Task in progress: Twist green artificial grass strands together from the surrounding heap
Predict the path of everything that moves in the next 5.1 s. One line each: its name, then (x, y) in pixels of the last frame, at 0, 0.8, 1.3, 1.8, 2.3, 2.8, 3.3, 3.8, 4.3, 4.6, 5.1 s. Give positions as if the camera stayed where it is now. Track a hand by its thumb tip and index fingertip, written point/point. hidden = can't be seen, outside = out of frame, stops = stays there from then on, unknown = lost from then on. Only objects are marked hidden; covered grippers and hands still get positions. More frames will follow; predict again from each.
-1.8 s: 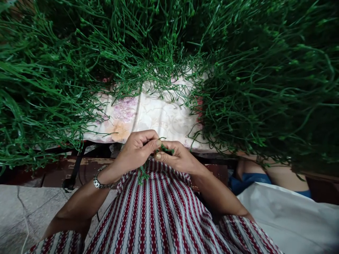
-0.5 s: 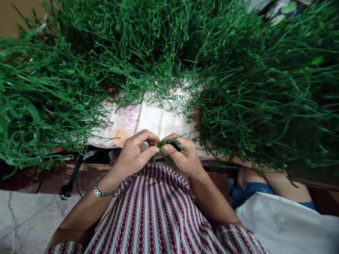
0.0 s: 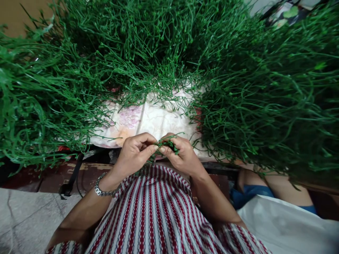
small bundle of green stem pieces: (171, 146) (168, 150) (171, 194) (179, 209) (173, 168) (168, 159) (197, 169) (163, 149) (162, 148) (167, 148) (168, 155)
branching green grass strand: (158, 147) (156, 146) (157, 191) (161, 207) (157, 166) (154, 159) (154, 180) (153, 136) (153, 133) (155, 139) (158, 144)
left hand: (157, 146)/(158, 148) (154, 147)/(157, 151) (144, 184)/(140, 190) (141, 201)/(141, 203) (155, 165)/(155, 172) (150, 159)/(151, 168) (142, 171)/(145, 179) (156, 137)/(154, 140) (156, 135)/(155, 139) (158, 139)/(155, 140) (156, 138)/(161, 141)
right hand: (159, 148)/(158, 147) (161, 150)/(160, 153) (169, 187)/(173, 192) (184, 199)/(186, 199) (169, 170)/(167, 176) (154, 164)/(159, 165) (182, 174)/(191, 181) (151, 154)/(154, 142) (152, 147)/(154, 147) (156, 148)/(157, 151) (160, 151)/(161, 158)

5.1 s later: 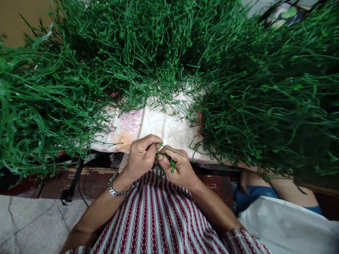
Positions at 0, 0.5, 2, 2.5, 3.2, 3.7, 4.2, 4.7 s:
small bundle of green stem pieces: (169, 161) (174, 164) (170, 148) (167, 156) (200, 162) (166, 152) (182, 146) (177, 146)
branching green grass strand: (159, 150) (161, 162) (146, 136) (146, 140) (141, 143) (146, 132) (161, 142) (160, 141)
left hand: (157, 143)/(162, 146) (166, 163)/(155, 168) (156, 139)/(151, 147) (155, 142)/(150, 149) (156, 124)/(149, 133) (157, 114)/(151, 122) (163, 149)/(163, 144) (155, 148)/(156, 152)
right hand: (161, 157)/(163, 164) (165, 166)/(168, 168) (160, 149)/(159, 150) (160, 156)/(165, 163) (184, 161)/(183, 165) (161, 152)/(157, 146) (166, 146)/(164, 145) (162, 149)/(159, 142)

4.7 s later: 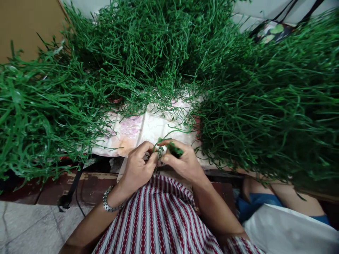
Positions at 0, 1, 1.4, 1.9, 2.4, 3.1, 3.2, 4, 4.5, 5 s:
small bundle of green stem pieces: (175, 150) (170, 180) (165, 159) (167, 158) (164, 164) (163, 167) (163, 178) (176, 149) (168, 145) (166, 153)
branching green grass strand: (159, 145) (163, 173) (152, 151) (152, 153) (152, 159) (155, 165) (157, 176) (142, 135) (143, 139) (151, 141)
left hand: (154, 153)/(154, 156) (151, 177)/(145, 185) (153, 164)/(152, 166) (153, 161)/(152, 166) (151, 169)/(151, 172) (148, 171)/(145, 179) (147, 178)/(144, 188) (152, 141)/(148, 142) (151, 140)/(148, 141) (156, 148)/(154, 150)
right hand: (161, 153)/(158, 147) (161, 178)/(161, 183) (155, 166)/(157, 166) (154, 163)/(154, 162) (154, 169)/(153, 173) (151, 179)/(157, 179) (155, 185)/(163, 186) (163, 148)/(164, 151) (155, 146)/(156, 149) (155, 155)/(158, 157)

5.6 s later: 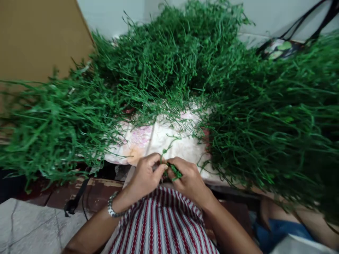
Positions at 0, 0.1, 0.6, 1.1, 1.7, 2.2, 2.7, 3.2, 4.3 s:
small bundle of green stem pieces: (175, 171) (176, 169) (182, 182) (184, 193) (190, 193) (186, 156) (184, 156) (186, 155) (180, 158)
branching green grass strand: (164, 155) (167, 153) (175, 179) (171, 190) (146, 173) (154, 147) (158, 148) (159, 151) (161, 155)
left hand: (164, 163)/(163, 168) (165, 162)/(163, 168) (165, 182)/(158, 184) (171, 193)/(160, 198) (160, 176)/(153, 184) (162, 145)/(158, 149) (164, 146)/(163, 149) (166, 157)/(166, 152) (164, 154)/(164, 152)
right hand: (171, 169)/(165, 168) (173, 169)/(166, 167) (179, 181)/(177, 187) (175, 197)/(186, 199) (182, 205)/(179, 203) (173, 157)/(170, 158) (171, 155)/(172, 158) (172, 153)/(174, 156) (166, 159)/(165, 160)

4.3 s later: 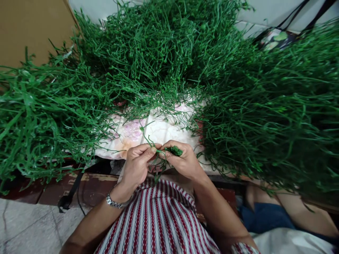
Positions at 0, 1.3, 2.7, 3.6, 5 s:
small bundle of green stem pieces: (174, 151) (165, 159) (165, 159) (166, 160) (170, 157)
branching green grass strand: (155, 148) (153, 145) (148, 148) (146, 141) (158, 148)
left hand: (158, 147)/(159, 145) (153, 149)/(151, 153) (151, 147)/(148, 150) (150, 143)/(143, 151) (160, 155)/(157, 155)
right hand: (160, 152)/(160, 153) (155, 161)/(157, 163) (152, 161)/(154, 164) (152, 165)/(155, 167) (159, 160)/(163, 161)

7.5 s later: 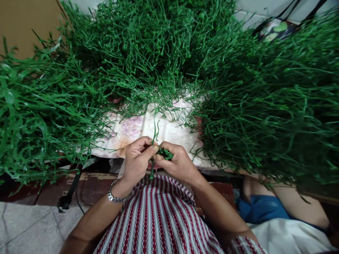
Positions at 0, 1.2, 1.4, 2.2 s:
small bundle of green stem pieces: (165, 153) (169, 160) (172, 165) (176, 158)
branching green grass strand: (154, 143) (153, 147) (144, 143) (158, 131)
left hand: (159, 146)/(154, 147) (159, 151)/(154, 153) (153, 141)/(150, 144) (171, 137)/(167, 141)
right hand: (156, 156)/(161, 160) (157, 167)/(157, 169) (162, 171)/(163, 173) (163, 159)/(167, 161)

